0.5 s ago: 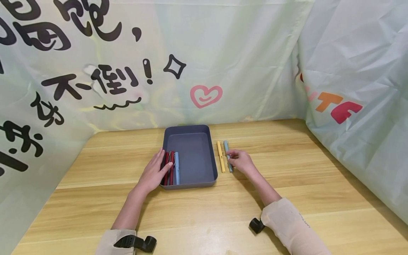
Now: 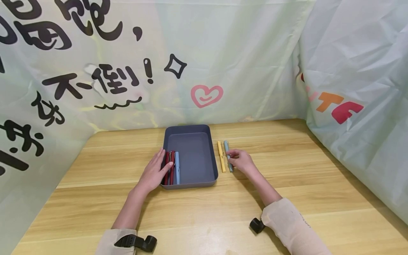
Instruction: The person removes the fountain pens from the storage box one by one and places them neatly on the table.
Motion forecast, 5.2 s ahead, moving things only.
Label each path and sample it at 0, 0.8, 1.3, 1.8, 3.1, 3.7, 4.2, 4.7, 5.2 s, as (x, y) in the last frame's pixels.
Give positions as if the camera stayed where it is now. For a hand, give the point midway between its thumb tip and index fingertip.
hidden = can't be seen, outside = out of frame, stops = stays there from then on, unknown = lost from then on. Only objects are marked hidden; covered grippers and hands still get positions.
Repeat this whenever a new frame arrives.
right hand: (231, 157) (228, 153) (213, 154) (194, 159) (179, 174) (180, 173) (183, 170) stops

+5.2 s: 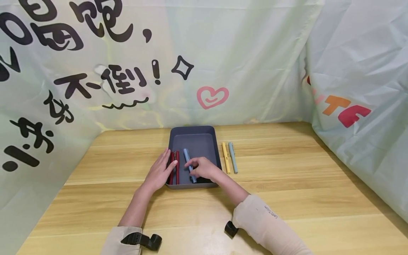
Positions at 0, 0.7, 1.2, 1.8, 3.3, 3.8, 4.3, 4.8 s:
light blue fountain pen: (190, 166) (197, 161) (208, 156) (222, 152) (239, 152) (241, 153) stops
right hand: (190, 171) (198, 166) (209, 160) (223, 157) (241, 155) (243, 155) stops

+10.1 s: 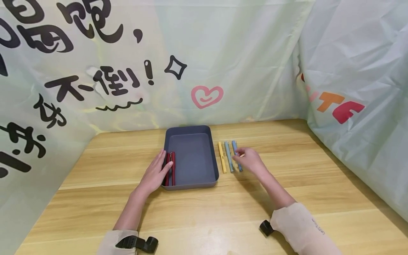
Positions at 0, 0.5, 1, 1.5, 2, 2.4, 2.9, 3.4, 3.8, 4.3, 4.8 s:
dark red fountain pen: (173, 169) (173, 169) (173, 169) (173, 169) (173, 169) (174, 169) (178, 167) (180, 166) (180, 165) stops
right hand: (237, 154) (217, 154) (197, 158) (180, 165) (175, 169) (174, 171) (176, 175) (178, 172) (180, 170) (183, 168) (183, 168)

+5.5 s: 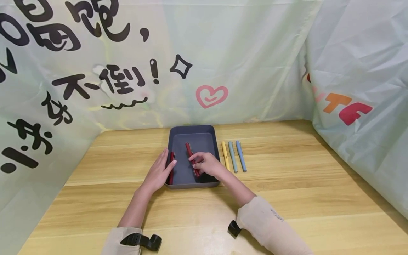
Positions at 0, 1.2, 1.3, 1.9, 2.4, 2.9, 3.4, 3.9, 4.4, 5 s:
dark red fountain pen: (193, 159) (213, 152) (215, 151) (222, 150) (231, 148) (239, 148) (246, 148) (247, 149) (250, 151) (250, 154)
right hand: (194, 164) (214, 156) (216, 155) (224, 153) (234, 152) (243, 151) (249, 150) (250, 151) (253, 153) (253, 156)

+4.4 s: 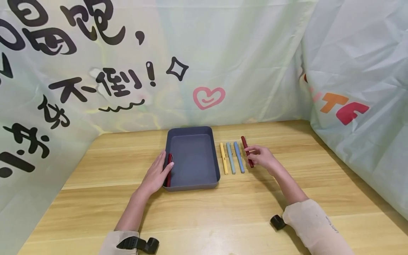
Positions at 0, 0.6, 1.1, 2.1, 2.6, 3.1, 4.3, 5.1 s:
right hand: (250, 154) (251, 157) (249, 157) (252, 158) (252, 159) (252, 160) (254, 156) (237, 154)

